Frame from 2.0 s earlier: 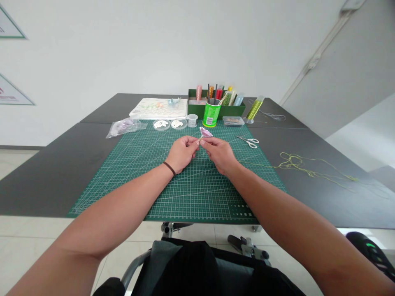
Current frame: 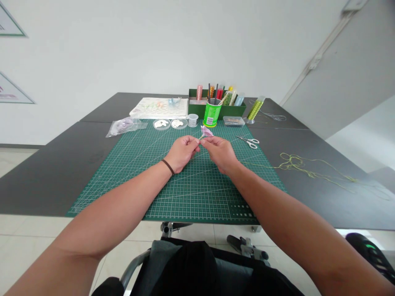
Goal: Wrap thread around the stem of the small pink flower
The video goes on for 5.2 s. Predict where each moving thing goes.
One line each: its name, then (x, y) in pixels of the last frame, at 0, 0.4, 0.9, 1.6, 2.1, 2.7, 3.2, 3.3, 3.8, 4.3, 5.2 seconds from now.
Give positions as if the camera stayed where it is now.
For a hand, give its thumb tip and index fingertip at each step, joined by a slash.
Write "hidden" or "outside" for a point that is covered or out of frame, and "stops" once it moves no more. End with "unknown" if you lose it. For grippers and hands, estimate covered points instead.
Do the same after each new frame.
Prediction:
small pink flower with thin stem: (206, 132) (202, 130) (204, 129) (203, 135) (208, 142) (216, 156) (217, 160) (217, 159) (216, 153) (209, 138) (204, 136)
left hand: (199, 141)/(199, 145) (196, 140)/(196, 143) (195, 138)/(196, 141) (193, 140)/(192, 143) (198, 147)/(196, 151) (204, 156)/(201, 160) (206, 158)/(203, 162) (206, 158)/(203, 162) (204, 154)/(202, 157) (197, 142)/(195, 146) (193, 141)/(193, 144)
right hand: (201, 141)/(200, 143) (200, 143)/(200, 144) (201, 145)/(201, 147) (201, 151)/(199, 153) (207, 146)/(205, 148) (212, 140)/(211, 142) (210, 142)/(209, 143) (209, 144)/(209, 144) (203, 149)/(206, 150) (201, 153)/(201, 155) (202, 156)/(200, 158)

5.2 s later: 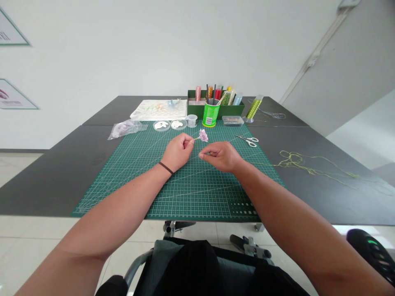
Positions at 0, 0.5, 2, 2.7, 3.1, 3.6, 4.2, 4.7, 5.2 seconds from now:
small pink flower with thin stem: (202, 136) (205, 144) (214, 161) (214, 150) (208, 138) (202, 132) (202, 131) (200, 129) (204, 136)
left hand: (192, 142)/(192, 144) (196, 150)/(195, 153) (203, 160)/(201, 163) (202, 152)/(201, 155) (196, 143)/(196, 146) (192, 139)/(192, 142) (192, 138)/(192, 141) (191, 137)/(191, 140) (195, 142)/(194, 145)
right hand: (201, 155)/(199, 158) (205, 148)/(204, 151) (207, 145)/(208, 147) (203, 150)/(205, 152) (201, 151)/(204, 153) (198, 155)/(199, 157) (201, 148)/(198, 135) (198, 151)/(198, 153) (203, 150)/(200, 153)

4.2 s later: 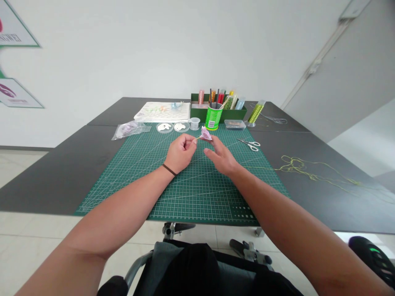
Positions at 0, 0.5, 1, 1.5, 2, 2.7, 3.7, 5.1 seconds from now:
small pink flower with thin stem: (205, 134) (203, 132) (207, 139) (212, 154) (216, 159) (218, 164) (217, 153) (205, 136)
left hand: (195, 141)/(195, 144) (195, 140)/(194, 143) (198, 145)/(197, 148) (203, 155)/(202, 157) (205, 159)/(204, 161) (207, 163)/(206, 165) (205, 155)/(205, 156) (195, 144)/(194, 147)
right hand: (204, 150)/(201, 138) (201, 153)/(201, 155) (206, 152)/(203, 155) (213, 146)/(209, 147) (213, 144)/(210, 147) (212, 146)/(211, 148) (204, 154)/(207, 157) (205, 155)/(204, 160)

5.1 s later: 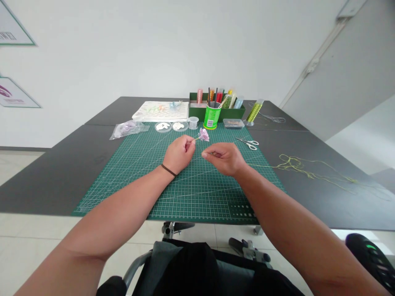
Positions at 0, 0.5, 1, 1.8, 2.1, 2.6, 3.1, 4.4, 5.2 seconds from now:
small pink flower with thin stem: (204, 135) (206, 143) (213, 158) (216, 159) (217, 159) (218, 156) (215, 148) (205, 136) (210, 151)
left hand: (193, 143)/(193, 146) (198, 148)/(196, 151) (203, 157)/(203, 159) (205, 158)/(206, 161) (205, 158)/(206, 160) (205, 155)/(206, 157) (203, 148)/(205, 149) (194, 143)/(194, 147) (200, 153)/(199, 157)
right hand: (203, 154)/(203, 159) (205, 152)/(204, 157) (209, 146)/(207, 150) (212, 142)/(211, 144) (211, 143)/(210, 144) (208, 144)/(208, 146) (203, 149)/(206, 150) (204, 151)/(203, 153) (210, 144)/(209, 146)

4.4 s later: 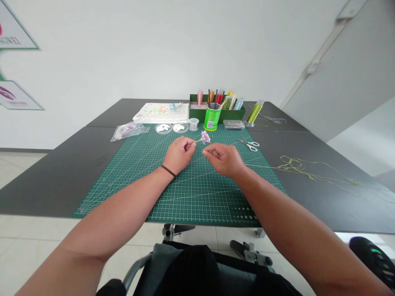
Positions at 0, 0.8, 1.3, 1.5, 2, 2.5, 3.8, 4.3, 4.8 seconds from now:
small pink flower with thin stem: (205, 137) (210, 153) (214, 163) (215, 164) (216, 166) (216, 157) (203, 136) (207, 144) (209, 152)
left hand: (194, 144)/(194, 149) (200, 155)/(200, 158) (203, 162)/(203, 165) (204, 163)/(203, 166) (205, 164)/(204, 168) (203, 157)/(203, 160) (193, 143)/(193, 147) (198, 150)/(197, 153) (200, 154)/(199, 157)
right hand: (204, 153)/(203, 155) (210, 145)/(209, 147) (209, 146)/(209, 149) (208, 147)/(208, 150) (206, 151)/(207, 152) (203, 155)/(206, 157) (203, 154)/(203, 160) (207, 149)/(205, 153) (209, 147)/(207, 152)

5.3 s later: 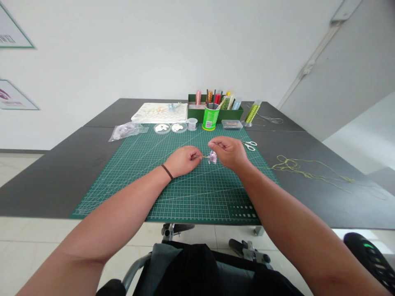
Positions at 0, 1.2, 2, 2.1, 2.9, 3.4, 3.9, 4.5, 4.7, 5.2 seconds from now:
small pink flower with thin stem: (212, 157) (215, 160) (210, 145) (208, 143) (201, 137) (204, 142) (209, 154) (214, 161) (215, 160) (213, 154)
left hand: (200, 158)/(200, 161) (203, 159)/(202, 162) (197, 147)/(196, 151) (196, 146)/(195, 150) (191, 143)/(191, 146) (195, 147)/(194, 150) (199, 155)/(198, 158) (202, 160)/(201, 163) (203, 159)/(202, 162) (201, 154)/(200, 157)
right hand: (210, 144)/(208, 147) (205, 148)/(205, 151) (199, 156)/(203, 158) (199, 156)/(202, 159) (202, 153)/(202, 156) (206, 149)/(203, 153) (210, 143)/(208, 146) (211, 142)/(210, 145) (210, 143)/(209, 145) (201, 152)/(205, 156)

